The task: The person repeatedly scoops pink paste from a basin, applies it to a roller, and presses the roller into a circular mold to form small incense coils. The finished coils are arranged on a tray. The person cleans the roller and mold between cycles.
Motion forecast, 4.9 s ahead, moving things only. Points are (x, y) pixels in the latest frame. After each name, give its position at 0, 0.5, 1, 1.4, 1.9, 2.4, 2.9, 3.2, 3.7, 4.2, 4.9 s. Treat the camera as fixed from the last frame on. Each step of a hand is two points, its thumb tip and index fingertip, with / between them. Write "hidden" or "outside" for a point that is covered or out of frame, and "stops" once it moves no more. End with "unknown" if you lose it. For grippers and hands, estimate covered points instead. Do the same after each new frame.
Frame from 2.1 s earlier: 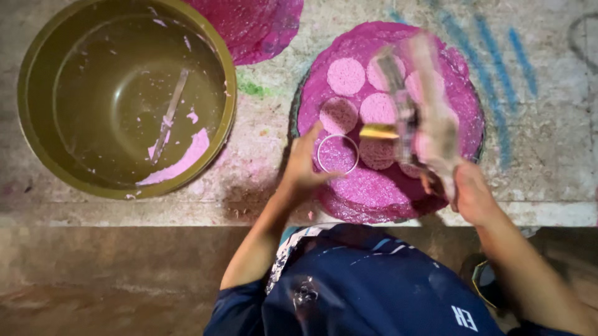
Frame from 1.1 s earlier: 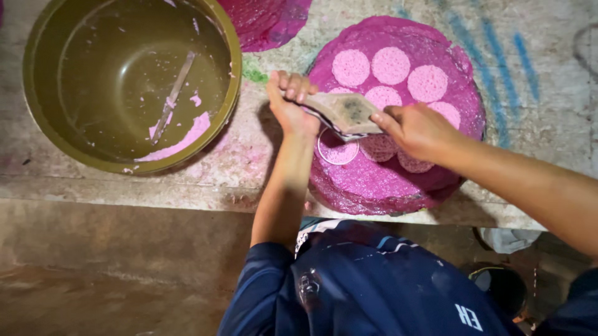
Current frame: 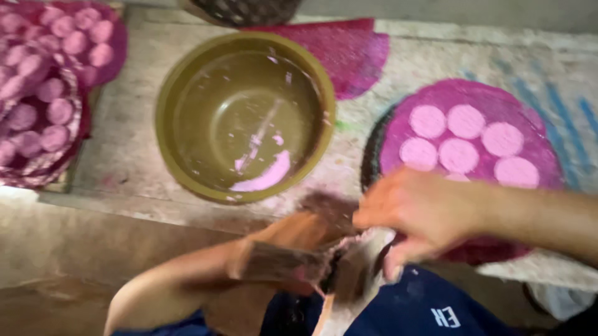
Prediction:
wooden hand press with brass nozzle: (341, 266) (218, 210) (190, 161) (195, 167) (200, 164) (206, 164) (202, 151) (186, 136) (220, 142) (188, 121) (218, 129)
thin flat spatula stick: (259, 135) (259, 135) (260, 149) (296, 134) (291, 142) (305, 162) (281, 189) (273, 151) (245, 142) (234, 158) (269, 142)
left hand: (316, 248)/(327, 240) (195, 222)/(208, 206) (209, 182)/(206, 175) (216, 183)/(210, 173) (221, 178)/(215, 171) (228, 175)/(220, 167) (231, 164)/(219, 154) (204, 146)/(180, 130) (225, 157)/(219, 140) (199, 128)/(183, 115) (217, 137)/(190, 112)
right hand: (386, 279)/(377, 231) (282, 200)/(282, 181) (271, 143)/(262, 138) (320, 135)/(311, 131) (320, 142)/(310, 142) (327, 165)/(330, 167) (302, 191)/(291, 188) (292, 158)/(287, 153) (239, 153)/(229, 144) (256, 171)/(245, 154) (282, 143)/(287, 144)

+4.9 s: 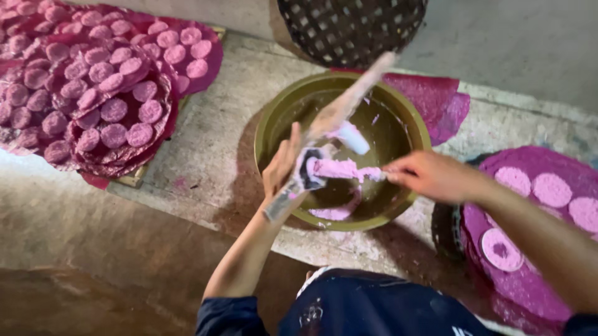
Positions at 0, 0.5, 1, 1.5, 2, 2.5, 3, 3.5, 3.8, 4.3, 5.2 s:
wooden hand press with brass nozzle: (320, 151) (315, 161) (308, 159) (291, 147) (304, 130) (285, 111) (523, 236) (582, 244) (596, 237) (544, 228) (548, 216)
white ring mold: (502, 249) (502, 249) (502, 249) (502, 249) (502, 249) (502, 249) (502, 249) (502, 249) (502, 249) (502, 249) (496, 239)
thin flat spatula stick: (372, 174) (381, 177) (373, 175) (368, 170) (358, 154) (365, 187) (363, 152) stops
left hand: (317, 159)/(298, 131) (320, 171)/(322, 167) (316, 174)/(314, 164) (296, 161)/(298, 144) (310, 151)/(303, 134) (299, 143)/(294, 129) (495, 252)/(495, 236) (574, 272)/(566, 249) (564, 207)/outside (479, 160)/(499, 155) (476, 216)/(475, 194)
right hand: (387, 178)/(387, 179) (398, 186)/(388, 177) (376, 187)/(369, 173) (390, 188)/(379, 167) (366, 179)/(356, 163) (375, 190)/(369, 179) outside outside outside/(591, 281) (585, 257)/(548, 277) outside/(547, 250)

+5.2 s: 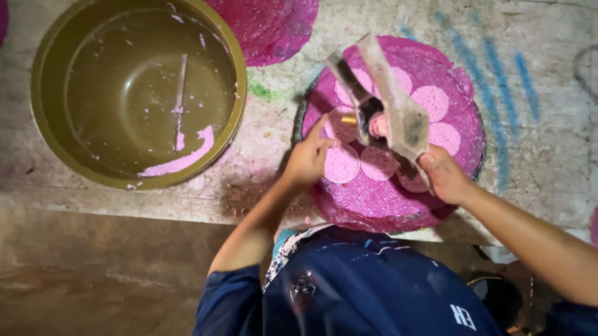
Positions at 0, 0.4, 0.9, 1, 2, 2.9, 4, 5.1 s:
wooden hand press with brass nozzle: (391, 121) (449, 140) (542, 153) (567, 142) (514, 182) (514, 182) (504, 172) (548, 128)
white ring mold: (340, 163) (336, 162) (304, 148) (283, 157) (254, 187) (254, 187) (254, 187) (307, 167)
round magenta sheet with nine pink coils: (389, 126) (389, 126) (389, 126) (389, 126) (374, 130) (394, 133) (531, 39) (531, 39)
left hand: (328, 141)/(325, 116) (339, 182)/(315, 137) (317, 169)/(272, 131) (300, 174)/(251, 141) (291, 138)/(284, 128) (319, 108)/(311, 106) (371, 59)/(366, 47) (283, 170)/(285, 171)
right hand: (427, 155)/(397, 155) (475, 195)/(429, 163) (549, 207)/(501, 177) (562, 194)/(525, 169) (474, 139)/(483, 128) (476, 93)/(479, 86) (524, 169)/(571, 135) (549, 195)/(509, 155)

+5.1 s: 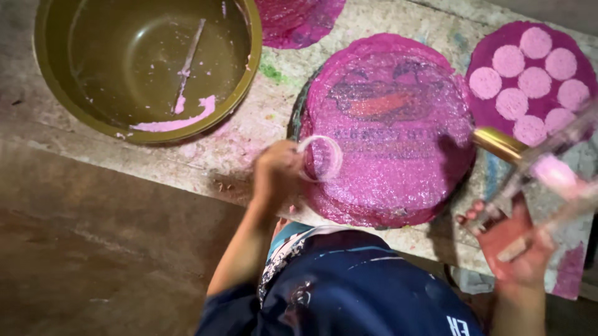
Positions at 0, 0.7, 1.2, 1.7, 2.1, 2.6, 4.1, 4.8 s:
wooden hand press with brass nozzle: (549, 175) (393, 158) (369, 153) (365, 140) (376, 142) (364, 134) (481, 164) (382, 118)
white ring mold: (320, 158) (340, 162) (340, 162) (340, 162) (340, 162) (340, 162) (358, 121) (352, 121)
left hand: (294, 155)/(295, 156) (308, 103)/(323, 84) (290, 96)/(299, 96) (290, 75)/(302, 80) (302, 82)/(312, 85) (292, 69)/(306, 75) (354, 146)/(354, 99) (323, 54)/(341, 54)
right hand: (542, 233)/(510, 191) (437, 160)/(420, 186) (397, 156)/(403, 195) (394, 156)/(393, 167) (403, 155)/(407, 185) (392, 151)/(388, 154) (500, 223)/(463, 196) (421, 125)/(410, 157)

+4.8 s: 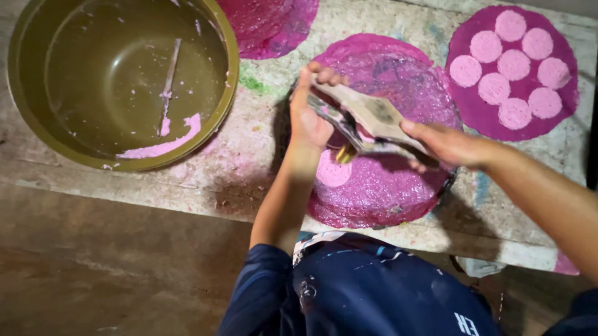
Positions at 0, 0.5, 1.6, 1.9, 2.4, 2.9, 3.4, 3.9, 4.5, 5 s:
wooden hand press with brass nozzle: (369, 121) (344, 117) (353, 98) (362, 91) (405, 74) (450, 114) (469, 133) (461, 137) (462, 141) (488, 136)
white ring mold: (340, 129) (335, 130) (335, 130) (335, 130) (340, 127) (341, 127) (339, 128) (336, 130) (333, 123) (391, 103)
left hand: (300, 68)/(318, 65) (271, 81)/(282, 91) (285, 50)/(292, 63) (299, 50)/(312, 57) (316, 133)/(323, 112) (349, 141)/(358, 122) (340, 136)/(352, 126) (343, 144)/(343, 118) (346, 144)/(331, 101) (365, 79)/(374, 79)
right hand: (409, 124)/(403, 156) (372, 115)/(394, 142) (378, 98)/(383, 113) (390, 96)/(392, 113) (434, 98)/(415, 117) (473, 156)/(437, 159) (487, 177)/(448, 176) (479, 179)/(443, 178) (479, 179)/(444, 180) (501, 184)/(455, 181)

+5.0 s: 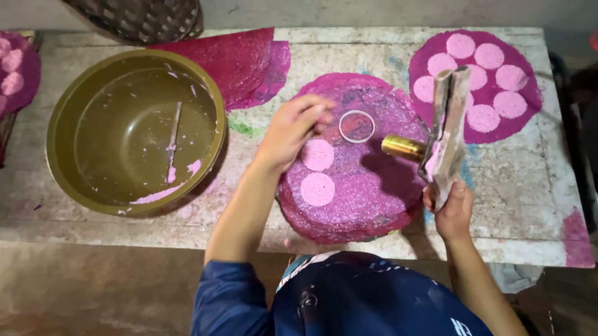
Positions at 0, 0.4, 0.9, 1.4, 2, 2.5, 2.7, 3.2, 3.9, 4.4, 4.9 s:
wooden hand press with brass nozzle: (445, 142) (397, 144) (266, 276) (309, 274) (146, 170) (90, 175) (98, 177) (123, 180) (116, 178) (92, 151) (91, 129)
thin flat spatula stick: (174, 142) (174, 142) (174, 142) (174, 142) (204, 149) (221, 153) (227, 163) (208, 217) (160, 165) (136, 151) (181, 137)
left hand: (317, 109)/(326, 109) (244, 182)/(235, 158) (284, 278)/(298, 243) (264, 264)/(270, 247) (152, 206)/(162, 196) (109, 183)/(88, 172) (115, 190)/(97, 179) (145, 192)/(131, 174) (122, 191)/(99, 149) (111, 163)/(97, 149) (112, 142)/(78, 123)
right hand: (464, 182)/(431, 188) (415, 188)/(392, 186) (302, 290)/(303, 240) (383, 300)/(393, 266) (186, 120)/(169, 103) (222, 152)/(222, 151) (236, 161)/(240, 160) (218, 226)/(225, 221) (168, 168)/(167, 161) (158, 165)/(144, 146) (193, 159)/(185, 141)

